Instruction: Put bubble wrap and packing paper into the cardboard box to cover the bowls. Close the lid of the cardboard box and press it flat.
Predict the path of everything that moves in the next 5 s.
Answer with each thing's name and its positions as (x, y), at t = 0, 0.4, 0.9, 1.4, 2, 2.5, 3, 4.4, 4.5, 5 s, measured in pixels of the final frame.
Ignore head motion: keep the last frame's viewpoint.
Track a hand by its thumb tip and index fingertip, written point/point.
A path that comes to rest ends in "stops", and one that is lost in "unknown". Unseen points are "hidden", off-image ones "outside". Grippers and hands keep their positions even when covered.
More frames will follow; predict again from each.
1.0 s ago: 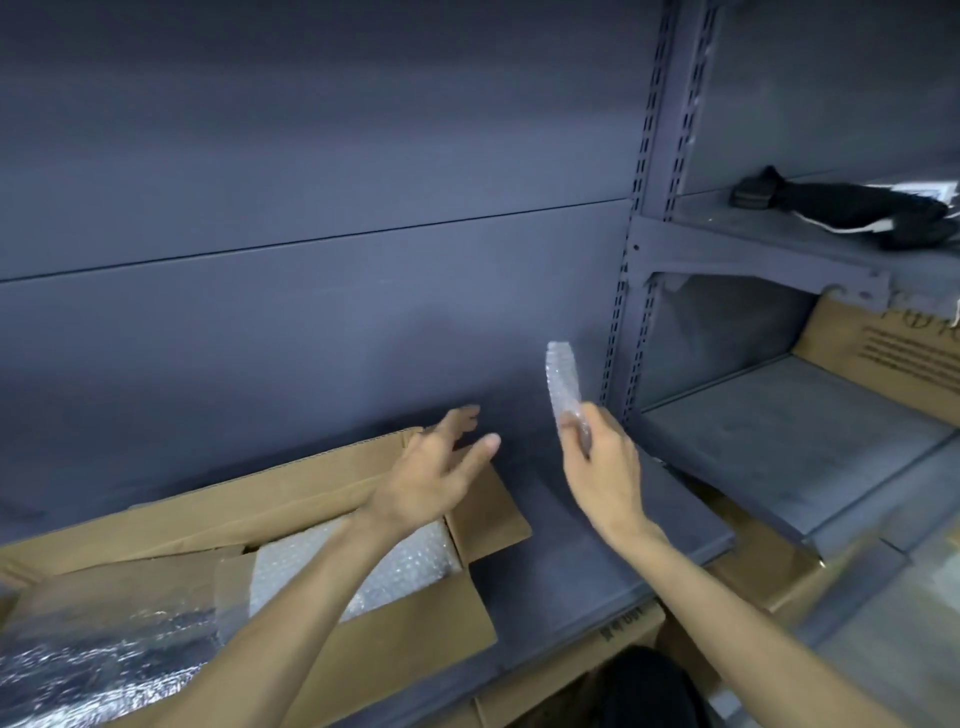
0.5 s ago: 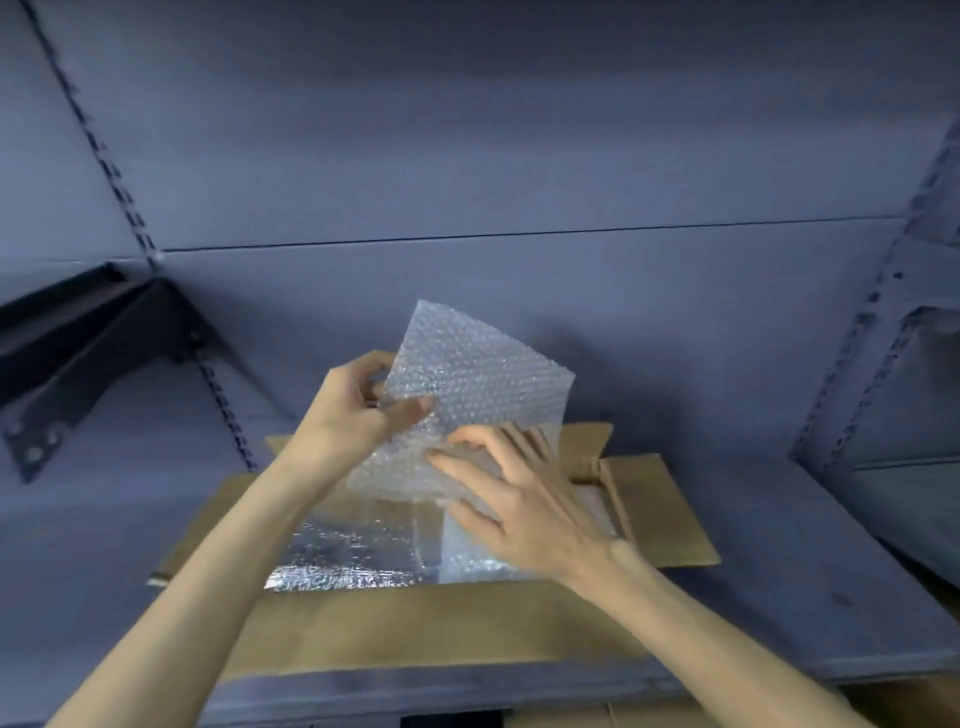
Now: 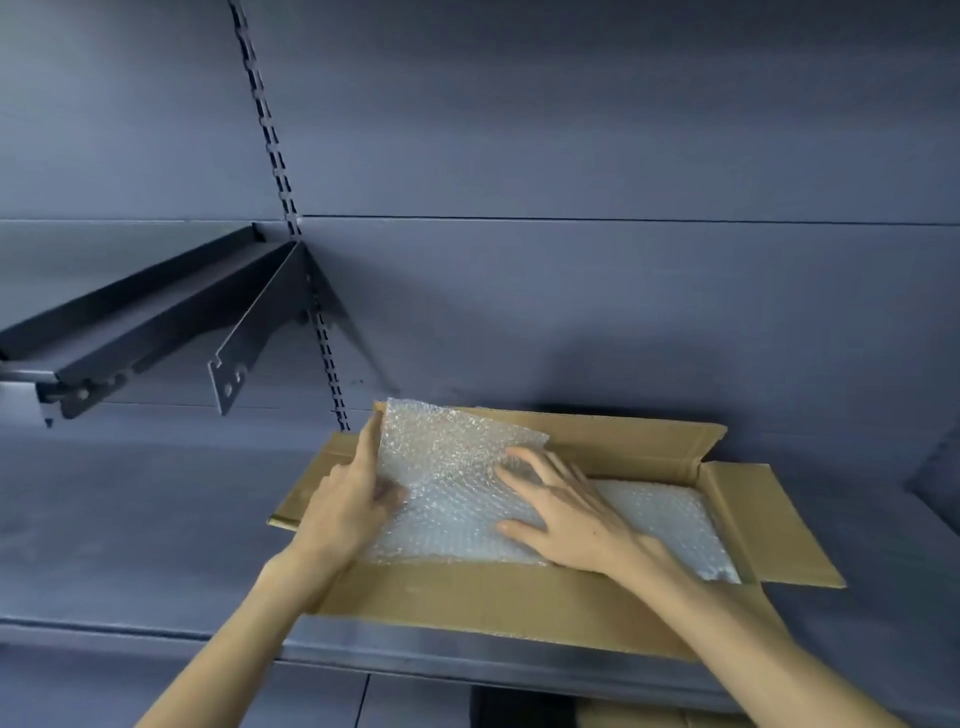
clear bubble wrap sheet: (450, 483) (464, 485) (466, 502) (464, 506) (462, 510) (456, 520) (458, 523) (468, 506) stops
left hand: (402, 494)/(378, 408) (443, 535)/(462, 468) (441, 550)/(447, 449) (422, 555)/(451, 456) (447, 547)/(471, 462) (467, 465)/(454, 468) (471, 485)/(457, 467) (360, 466)/(313, 436) (360, 454)/(322, 417) (435, 465)/(428, 429)
right hand: (497, 520)/(497, 461) (511, 529)/(516, 455) (512, 557)/(504, 455) (512, 558)/(495, 458) (501, 556)/(470, 449) (444, 555)/(468, 464) (453, 562)/(468, 452) (588, 473)/(605, 424) (593, 472)/(608, 425) (633, 467)/(644, 423)

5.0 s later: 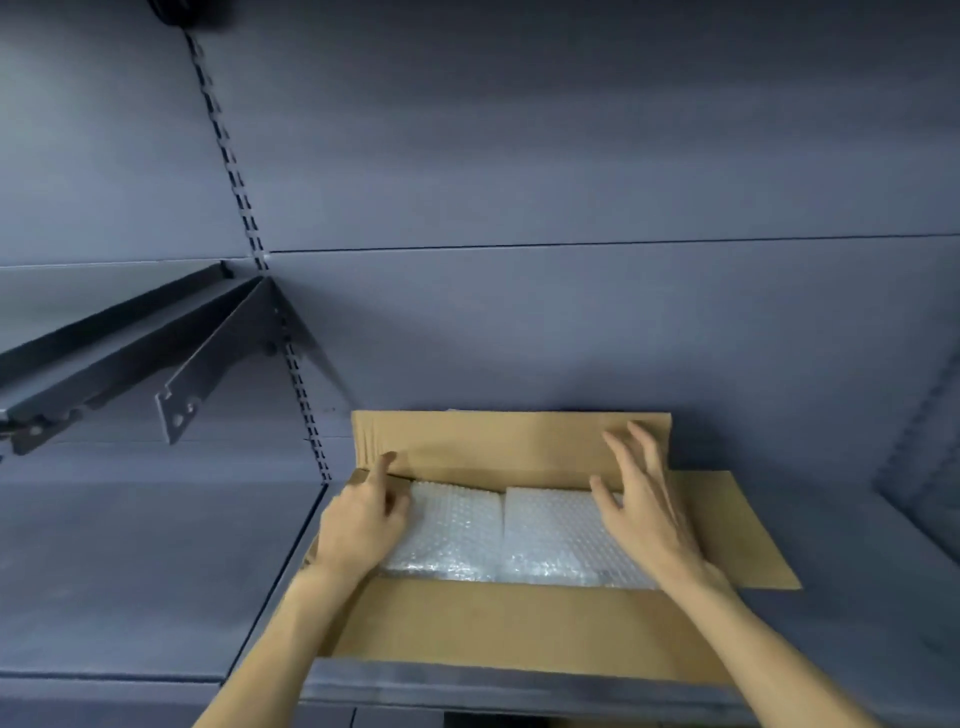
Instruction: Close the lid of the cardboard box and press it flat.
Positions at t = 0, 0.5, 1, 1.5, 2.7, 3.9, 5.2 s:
brown cardboard box: (518, 548) (509, 550) (496, 555) (501, 551) stops
left hand: (403, 489)/(396, 453) (432, 482)/(420, 427) (436, 481)/(418, 425) (422, 445)/(406, 372) (437, 458)/(419, 480) (458, 508)/(446, 464) (467, 502)/(451, 460)
right hand: (597, 480)/(605, 437) (736, 502)/(744, 491) (646, 548)/(632, 532) (603, 585)/(616, 514) (588, 564)/(623, 458) (580, 511)/(589, 468) (577, 513)/(587, 464)

